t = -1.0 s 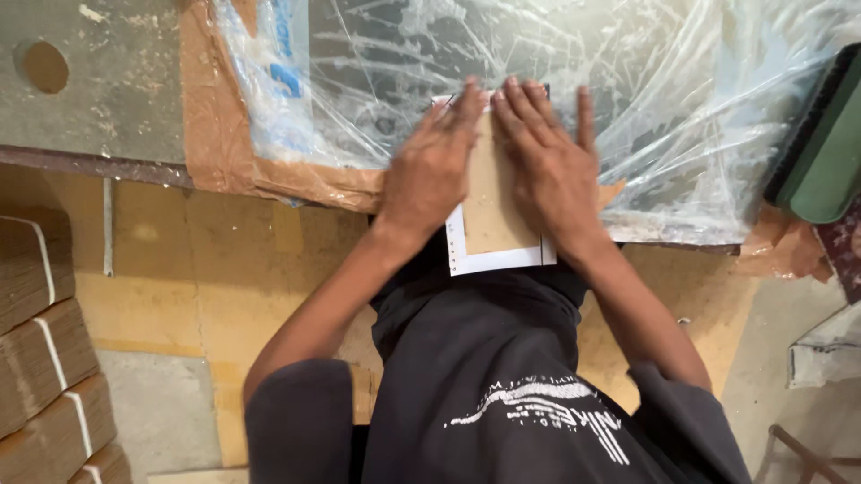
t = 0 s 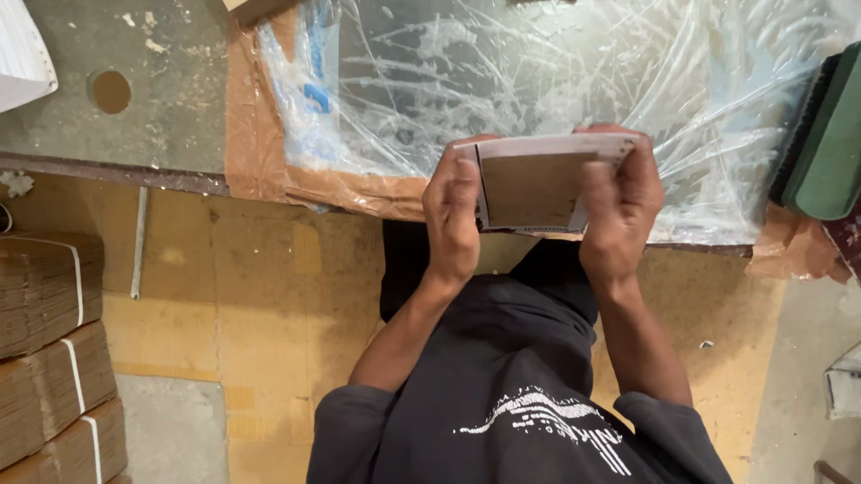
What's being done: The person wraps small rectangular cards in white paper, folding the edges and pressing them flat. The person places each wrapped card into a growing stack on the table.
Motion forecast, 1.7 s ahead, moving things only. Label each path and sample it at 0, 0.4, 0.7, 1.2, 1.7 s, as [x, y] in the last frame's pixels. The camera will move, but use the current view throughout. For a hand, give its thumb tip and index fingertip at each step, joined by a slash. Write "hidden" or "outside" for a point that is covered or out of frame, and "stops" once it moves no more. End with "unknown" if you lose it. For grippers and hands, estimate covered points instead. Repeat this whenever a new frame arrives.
brown card wrapped in white printed paper: [541, 186] [524, 179] [508, 193] [504, 202] [502, 197]
left hand: [469, 163]/[484, 160] [484, 145]/[478, 132] [495, 166]/[472, 100] [469, 172]/[472, 142] [450, 241]/[430, 194]
right hand: [598, 164]/[587, 153] [576, 134]/[572, 122] [533, 165]/[538, 134] [525, 191]/[513, 140] [592, 183]/[581, 156]

